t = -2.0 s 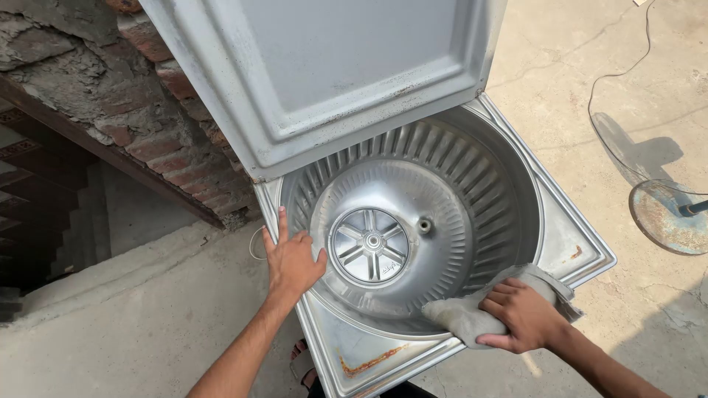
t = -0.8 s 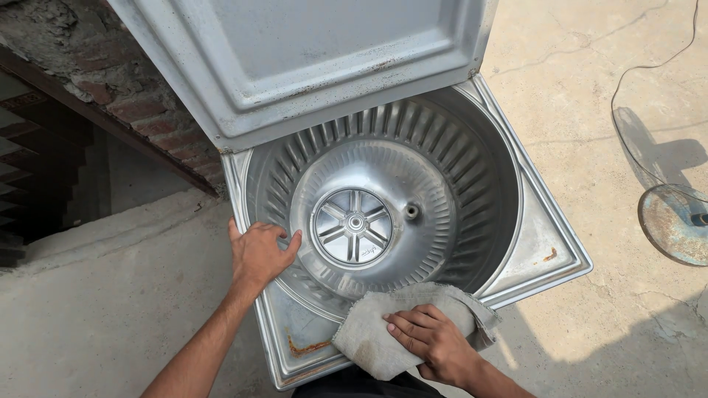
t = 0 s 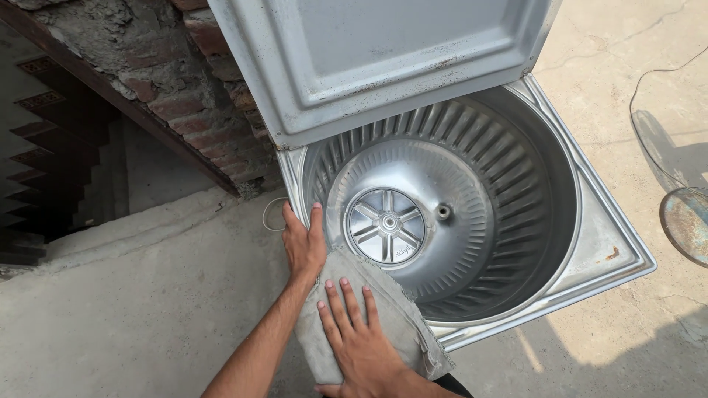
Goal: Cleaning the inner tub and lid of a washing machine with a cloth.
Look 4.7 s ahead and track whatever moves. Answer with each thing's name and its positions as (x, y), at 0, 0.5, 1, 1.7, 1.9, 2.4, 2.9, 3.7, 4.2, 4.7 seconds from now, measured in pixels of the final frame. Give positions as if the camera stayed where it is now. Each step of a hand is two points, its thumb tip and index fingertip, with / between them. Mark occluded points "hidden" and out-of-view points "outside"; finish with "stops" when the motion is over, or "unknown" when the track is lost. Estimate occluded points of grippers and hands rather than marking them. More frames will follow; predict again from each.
grey cleaning cloth: (365, 318) (403, 326) (374, 323) (373, 328) (423, 326) (368, 339) (453, 327) (387, 351) (383, 316) (412, 327)
right hand: (317, 390)/(323, 303) (379, 350)/(368, 309) (326, 366)/(306, 347) (315, 365)/(307, 311) (400, 386)/(362, 355) outside/(289, 368) (422, 385)/(407, 332) outside/(332, 386) (311, 338)/(328, 276) (377, 347)/(373, 321)

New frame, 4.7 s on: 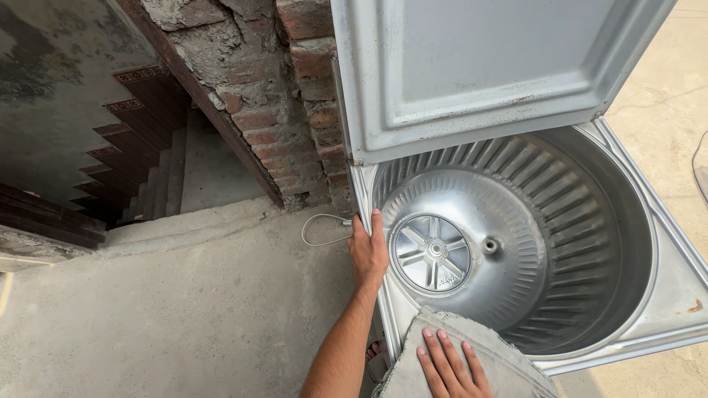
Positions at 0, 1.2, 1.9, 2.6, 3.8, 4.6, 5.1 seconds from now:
grey cleaning cloth: (465, 359) (526, 379) (475, 373) (462, 371) (417, 322) (372, 231) (389, 268)
left hand: (376, 214)/(359, 215) (377, 216)/(359, 218) (376, 218)/(361, 220) (380, 216)/(361, 218) (407, 339)/(380, 312) (373, 213)/(346, 188) (390, 254)/(350, 221)
right hand: (426, 374)/(424, 346) outside/(477, 341) (404, 394)/(431, 334) (386, 391)/(413, 321) (421, 364)/(423, 322) (382, 240)/(385, 214) (372, 327)/(401, 279)

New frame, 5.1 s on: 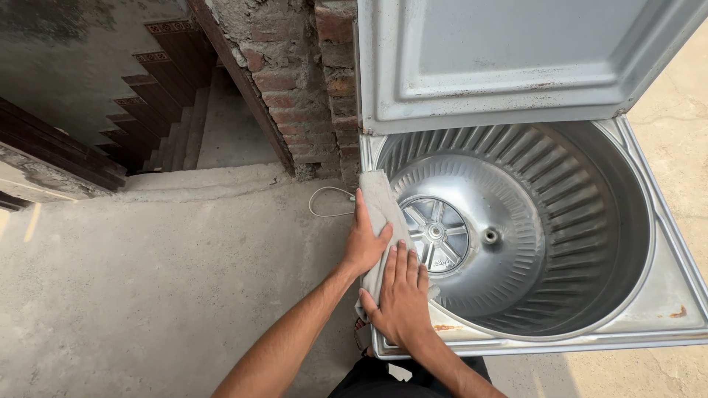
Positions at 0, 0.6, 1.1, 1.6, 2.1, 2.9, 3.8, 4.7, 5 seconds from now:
grey cleaning cloth: (387, 238) (399, 279) (373, 203) (375, 186) (375, 179) (411, 273) (386, 173) (405, 256) (416, 255)
left hand: (390, 225)/(354, 189) (402, 254)/(374, 227) (379, 189)/(358, 165) (388, 168)/(366, 148) (390, 159)/(366, 147) (408, 253)/(362, 249) (396, 155)/(381, 156) (405, 234)/(355, 217) (395, 219)/(387, 232)
right hand: (364, 291)/(397, 249) (364, 304)/(403, 250) (352, 211)/(373, 211) (352, 185)/(374, 186) (350, 174)/(376, 173) (376, 301)/(412, 255) (364, 167)/(385, 169) (385, 292)/(414, 252) (378, 286)/(413, 248)

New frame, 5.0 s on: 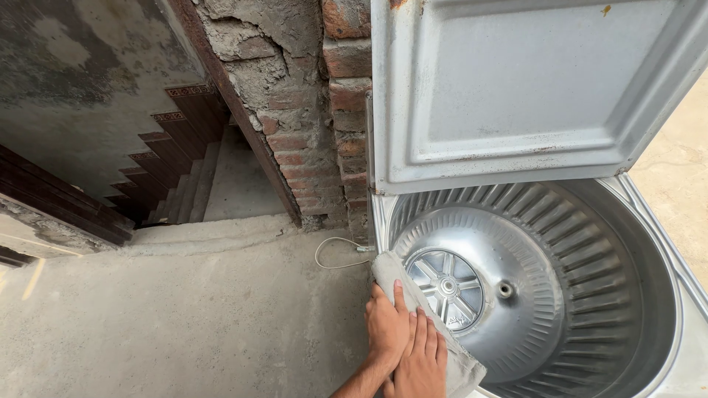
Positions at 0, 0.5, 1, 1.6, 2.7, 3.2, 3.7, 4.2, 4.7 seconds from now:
grey cleaning cloth: (420, 321) (391, 240) (386, 247) (419, 344) (387, 301) (406, 360) (392, 328) (404, 368) outside
left hand: (397, 283)/(389, 295) (392, 203)/(376, 208) (396, 221)/(373, 222) (414, 314)/(388, 312) (397, 268)/(358, 245) (397, 292)/(357, 265) (390, 258)/(361, 227) (408, 296)/(401, 272) outside/(427, 373)
right hand: (383, 355)/(417, 313) (364, 255)/(392, 241) (360, 267)/(395, 242) outside/(410, 335) (369, 345)/(404, 290) outside/(406, 344) (389, 387)/(404, 301) outside/(418, 332) outside/(486, 371)

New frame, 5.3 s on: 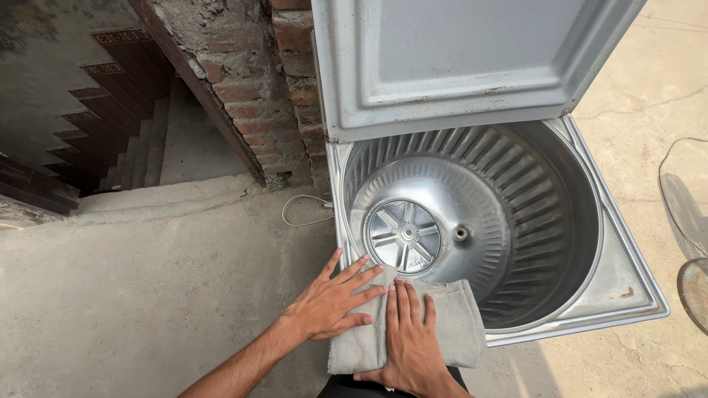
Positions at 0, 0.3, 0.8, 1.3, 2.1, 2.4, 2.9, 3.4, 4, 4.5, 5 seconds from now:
grey cleaning cloth: (407, 323) (390, 317) (515, 317) (387, 320) (438, 321) (398, 319) (389, 306) (383, 296) (381, 251) (381, 276) (374, 235)
left hand: (373, 325)/(384, 291) (378, 246)/(370, 227) (370, 209)/(371, 225) (370, 207)/(362, 231) (363, 204)/(370, 225) (362, 202)/(370, 225) (376, 218)/(367, 231) (357, 199)/(341, 159) (353, 195)/(329, 159) (352, 194)/(326, 161) (362, 154)/(333, 148)
right hand: (356, 377)/(394, 285) (326, 349)/(358, 277) (483, 352)/(481, 305) (343, 368)/(363, 287) (405, 358)/(409, 287) (346, 359)/(374, 283) (338, 322)/(359, 252) (339, 304)/(370, 245) (346, 233)/(354, 222) (348, 281)/(367, 234) (344, 215)/(353, 203)

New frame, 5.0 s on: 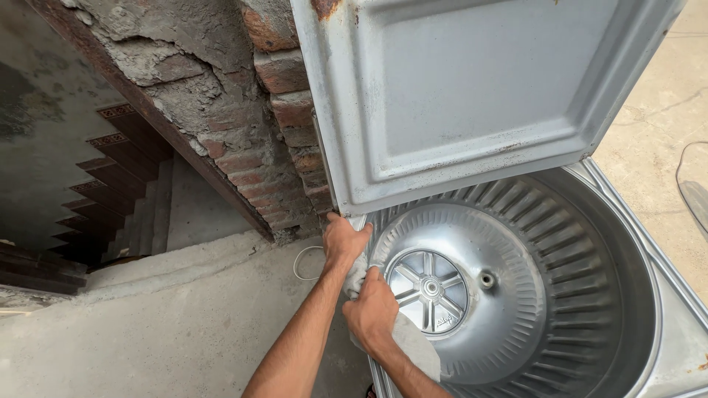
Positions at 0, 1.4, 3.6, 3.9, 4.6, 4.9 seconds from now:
grey cleaning cloth: (393, 321) (399, 352) (397, 340) (398, 322) (376, 267) (387, 324)
left hand: (369, 225)/(337, 220) (369, 287)/(334, 262) (385, 312)/(339, 292) (369, 263)/(365, 267) (369, 226)/(355, 229) (379, 275)/(364, 256)
right hand: (357, 302)/(366, 286) (348, 325)/(367, 316) unknown

